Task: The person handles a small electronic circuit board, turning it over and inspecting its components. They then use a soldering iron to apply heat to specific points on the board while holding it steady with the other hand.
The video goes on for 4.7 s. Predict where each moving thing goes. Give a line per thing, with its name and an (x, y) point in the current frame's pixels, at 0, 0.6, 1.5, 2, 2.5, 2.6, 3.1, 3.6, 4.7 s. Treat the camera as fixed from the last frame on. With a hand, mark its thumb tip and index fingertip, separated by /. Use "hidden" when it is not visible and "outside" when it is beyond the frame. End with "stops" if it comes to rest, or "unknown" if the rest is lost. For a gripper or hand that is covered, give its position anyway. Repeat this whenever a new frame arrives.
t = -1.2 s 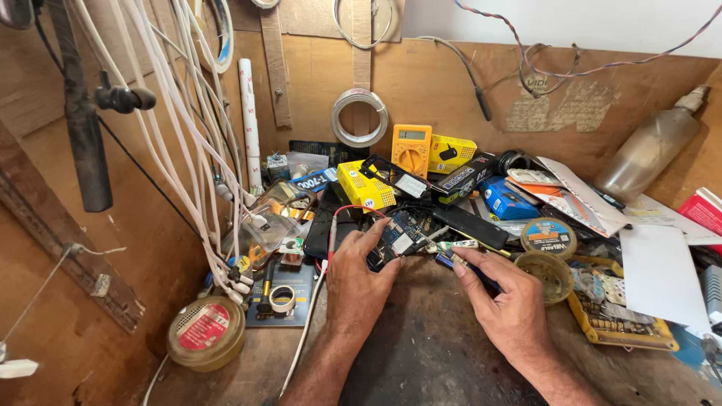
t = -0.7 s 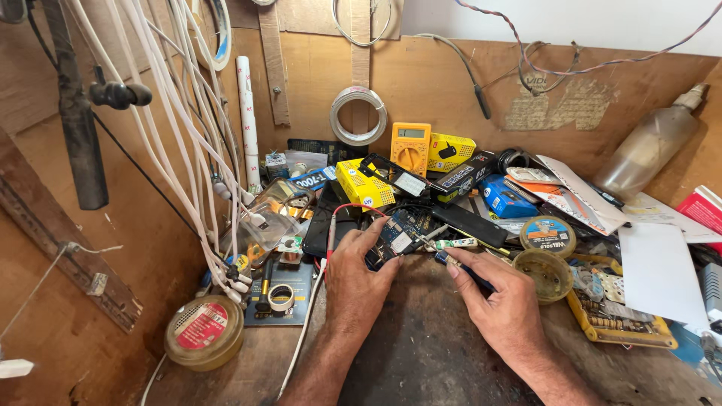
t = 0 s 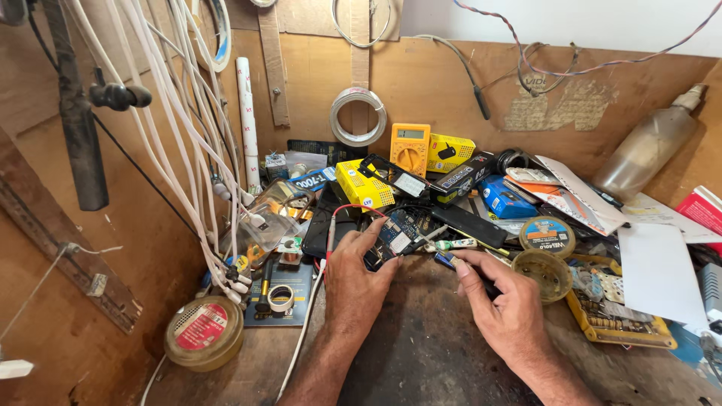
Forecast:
left hand: (401, 262)/(382, 217) (401, 263)/(383, 218) (402, 265)/(384, 219) (402, 261)/(379, 221) (402, 266)/(381, 231) (402, 267)/(381, 232) (400, 267)/(383, 229) stops
right hand: (460, 270)/(457, 252) (455, 265)/(449, 251) (454, 270)/(453, 252) (464, 268)/(463, 252) (456, 272)/(453, 261) (453, 271)/(452, 261) (450, 266)/(452, 263) (451, 267)/(463, 281) (458, 267)/(460, 260)

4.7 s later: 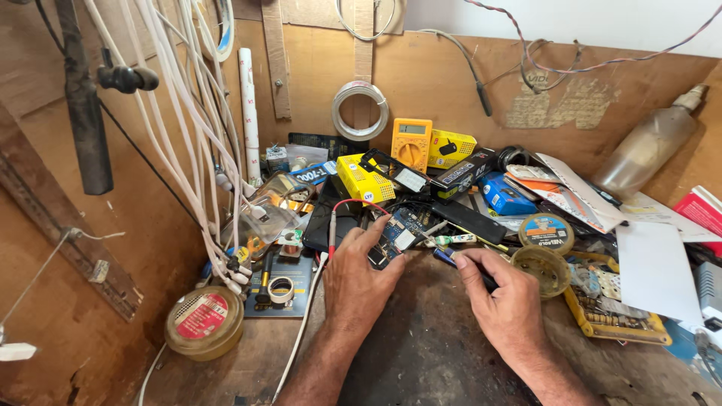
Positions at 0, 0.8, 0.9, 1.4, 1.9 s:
small blue circuit board: (396, 238) (396, 235) (394, 237) (392, 233) (413, 282)
dark-handled soldering iron: (467, 263) (477, 265) (475, 267) (494, 261) (490, 261)
left hand: (407, 257)/(386, 217) (406, 260)/(385, 212) (404, 260)/(384, 212) (404, 255)/(377, 207) (419, 308)/(398, 260)
right hand: (460, 261)/(461, 255) (464, 265)/(470, 248) (462, 266)/(469, 248) (477, 258)/(489, 245) (475, 256)/(487, 252)

